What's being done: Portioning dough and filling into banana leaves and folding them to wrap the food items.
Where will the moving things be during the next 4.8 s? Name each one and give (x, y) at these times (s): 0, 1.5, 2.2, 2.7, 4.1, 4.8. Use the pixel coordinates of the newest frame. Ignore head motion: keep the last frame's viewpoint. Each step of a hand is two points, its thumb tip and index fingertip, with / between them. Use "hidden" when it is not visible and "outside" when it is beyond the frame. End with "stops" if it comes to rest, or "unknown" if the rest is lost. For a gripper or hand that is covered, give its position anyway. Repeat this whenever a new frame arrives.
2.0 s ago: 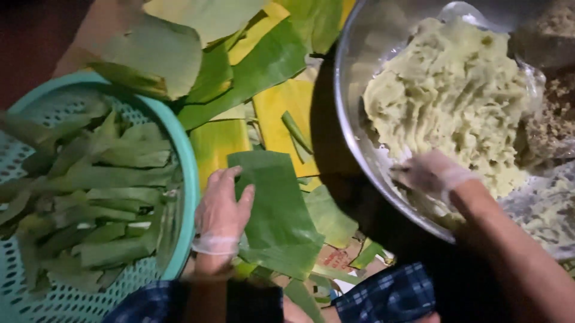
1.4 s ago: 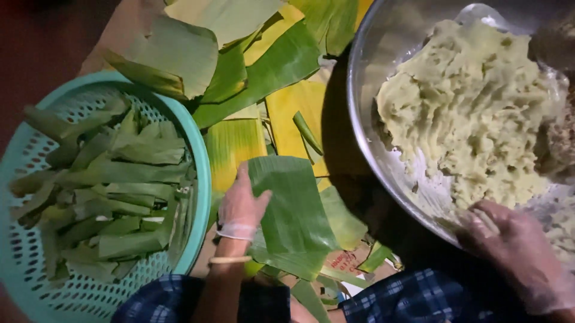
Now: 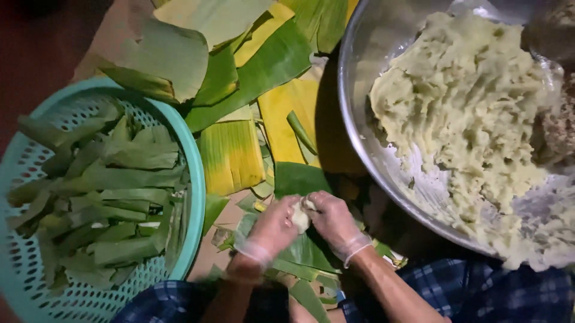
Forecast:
left hand: (295, 226)/(297, 202) (287, 223)/(289, 207) stops
right hand: (305, 217)/(305, 206) (322, 226)/(313, 203) (308, 220)/(309, 210) (305, 224)/(307, 211) stops

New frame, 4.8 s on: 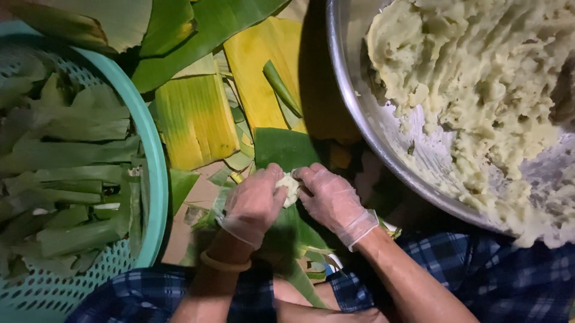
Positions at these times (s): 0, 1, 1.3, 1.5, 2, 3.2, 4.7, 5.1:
small lump of pale dough: (288, 188) (290, 190) (290, 190) (289, 189) (290, 191) (287, 185) (300, 186) (293, 185)
left hand: (284, 188)/(279, 179) (286, 188)/(281, 180) (287, 190)/(280, 180) (286, 189)/(280, 179) (285, 189)/(279, 181) (285, 201)/(284, 171) (289, 188)/(295, 181) (276, 199)/(280, 174)
right hand: (298, 196)/(300, 183) (297, 193)/(305, 184) (298, 194)/(302, 183) (303, 192)/(299, 179) (298, 194)/(304, 185) (305, 195)/(301, 165) (304, 198)/(311, 155) (442, 193)/(432, 174)

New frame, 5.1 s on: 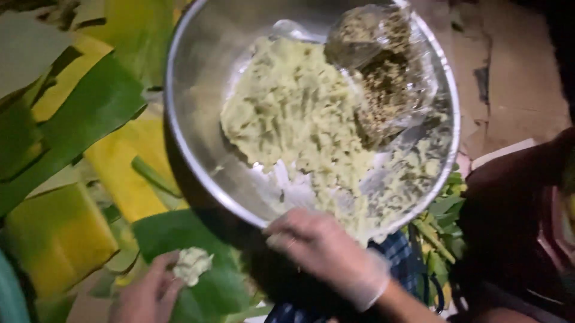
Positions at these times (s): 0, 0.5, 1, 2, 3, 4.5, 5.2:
green banana leaf wrapper: (193, 269) (193, 269) (193, 269) (193, 269) (193, 269) (194, 254) (197, 252)
small lump of pale dough: (192, 266) (186, 283) (200, 277) (192, 259) (199, 260) hidden hidden
left hand: (177, 288)/(176, 259) (180, 294)/(171, 285) (180, 287)/(182, 280) (195, 282)/(186, 262) (190, 273)/(189, 257) (154, 307)/(146, 287) (160, 305)/(142, 282)
right hand: (279, 242)/(270, 229) (392, 80)/(386, 74) (380, 105)/(373, 93) (208, 275)/(205, 259) (207, 258)/(202, 248) (155, 263)/(160, 223) (163, 265)/(162, 225)

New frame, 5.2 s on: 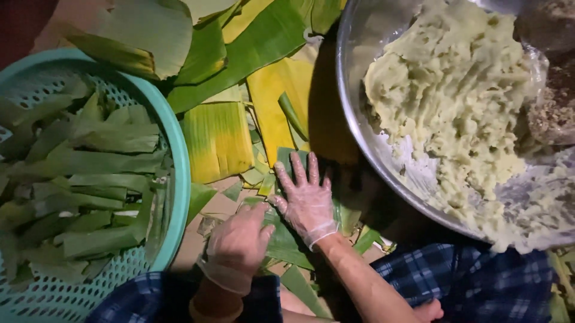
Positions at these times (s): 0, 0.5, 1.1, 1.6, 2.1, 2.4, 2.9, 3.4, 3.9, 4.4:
left hand: (270, 230)/(262, 204) (269, 232)/(264, 207) (268, 232)/(262, 211) (266, 231)/(262, 211) (268, 235)/(263, 216) (271, 237)/(264, 214) (273, 240)/(267, 219) (273, 241)/(270, 218) stops

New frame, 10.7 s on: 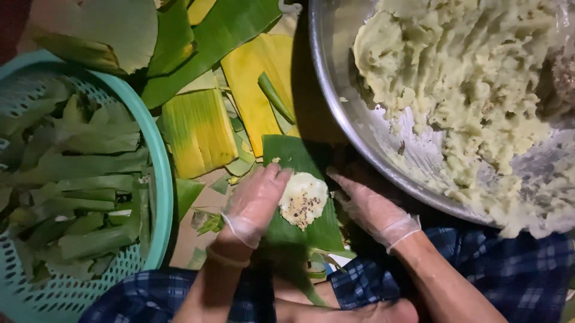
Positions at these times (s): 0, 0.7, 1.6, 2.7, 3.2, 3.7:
green banana leaf wrapper: (298, 197) (296, 196) (284, 184) (296, 195) (282, 191) (276, 198)
thin pale leaf sliver: hidden (285, 175) (240, 147) hidden hidden hidden
left hand: (288, 175)/(281, 172) (289, 180)/(290, 174) (250, 152)/(243, 144) (279, 158)/(280, 135) (247, 158)/(250, 153) (238, 214)/(250, 197)
right hand: (338, 199)/(329, 175) (323, 206)/(321, 181) (256, 177)/(260, 145) (310, 162)/(305, 132) (310, 164)/(297, 157) (256, 171)/(250, 139)

